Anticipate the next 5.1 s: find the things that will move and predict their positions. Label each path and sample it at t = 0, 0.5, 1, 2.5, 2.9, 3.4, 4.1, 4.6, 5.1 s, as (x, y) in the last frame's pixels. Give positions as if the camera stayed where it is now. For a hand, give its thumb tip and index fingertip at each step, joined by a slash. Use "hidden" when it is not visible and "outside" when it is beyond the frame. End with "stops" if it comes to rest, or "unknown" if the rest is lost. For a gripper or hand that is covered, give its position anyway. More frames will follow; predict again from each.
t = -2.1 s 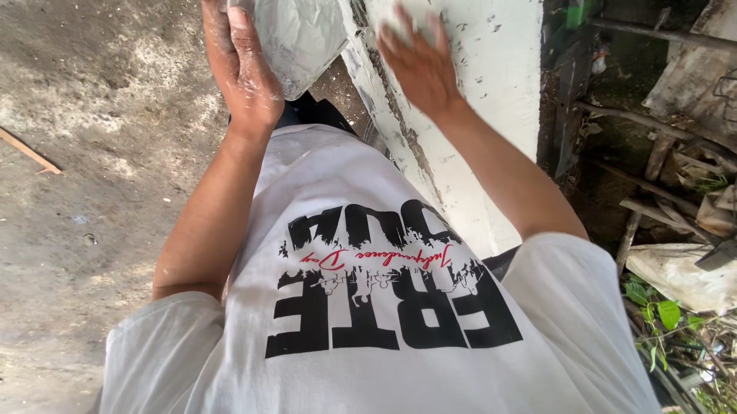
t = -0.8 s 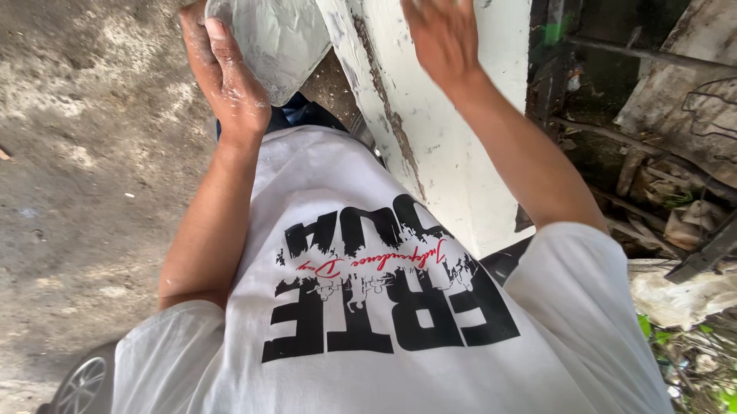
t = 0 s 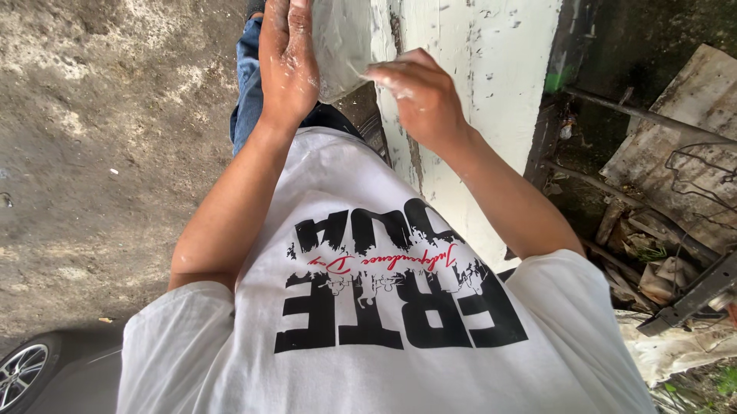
square putty-covered mixing plate: (336, 41) (359, 31) (315, 26) (374, 3) outside (373, 11) outside outside outside
small flat putty spreader: (366, 72) (390, 45) hidden (473, 54) hidden hidden hidden outside outside
left hand: outside (341, 12)/(338, 6) outside outside outside outside outside outside outside
right hand: (397, 75)/(368, 67) (404, 46)/(398, 38) (458, 19)/outside (457, 85)/(448, 58) (426, 82)/(422, 54) (426, 22)/(420, 1) (404, 58)/(393, 33) outside (442, 37)/outside

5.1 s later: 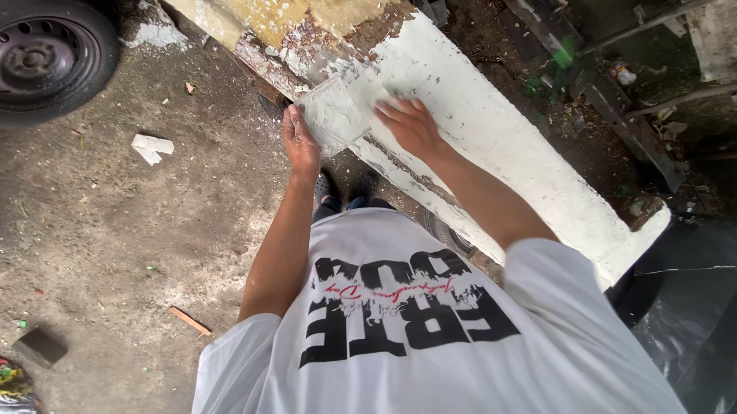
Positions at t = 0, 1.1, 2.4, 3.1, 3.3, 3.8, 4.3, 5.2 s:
square putty-covered mixing plate: (332, 116) (362, 107) (306, 151) (343, 186) (353, 186) (363, 177) (357, 181) (345, 177)
small flat putty spreader: (387, 97) (368, 116) (444, 151) (443, 142) (446, 146) (452, 155) hidden hidden
left hand: (293, 112)/(288, 112) (354, 110)/(353, 100) (273, 154)/(284, 155) (315, 203)/(320, 196) (324, 199)/(333, 197) (331, 191)/(341, 188) (328, 197)/(336, 192) (317, 197)/(313, 187)
right hand: (397, 122)/(377, 110) (374, 115)/(368, 106) (447, 163)/(435, 155) (446, 155)/(433, 145) (412, 111)/(393, 100) (458, 169)/(445, 159) (373, 94)/(362, 90) (390, 130)/(372, 122)

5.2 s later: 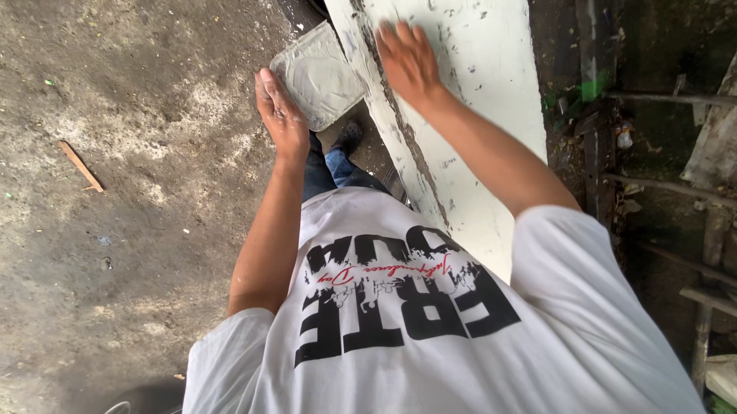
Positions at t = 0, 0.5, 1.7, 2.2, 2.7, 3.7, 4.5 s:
square putty-covered mixing plate: (318, 77) (324, 74) (320, 79) (319, 71) (299, 92) (345, 179) (414, 235)
small flat putty spreader: hidden hidden hidden (477, 176) hidden hidden (444, 232)
left hand: (272, 82)/(274, 69) (275, 82)/(264, 66) (274, 82)/(264, 68) (269, 69)/(259, 49) (250, 95)/(238, 78) (308, 199)/(293, 175) (384, 240)/(392, 232)
right hand: (396, 53)/(382, 30) (442, 173)/(432, 153) (406, 21)/outside (470, 191)/(461, 172) (398, 44)/(390, 22) (460, 158)/(456, 140) (448, 243)/(450, 227)

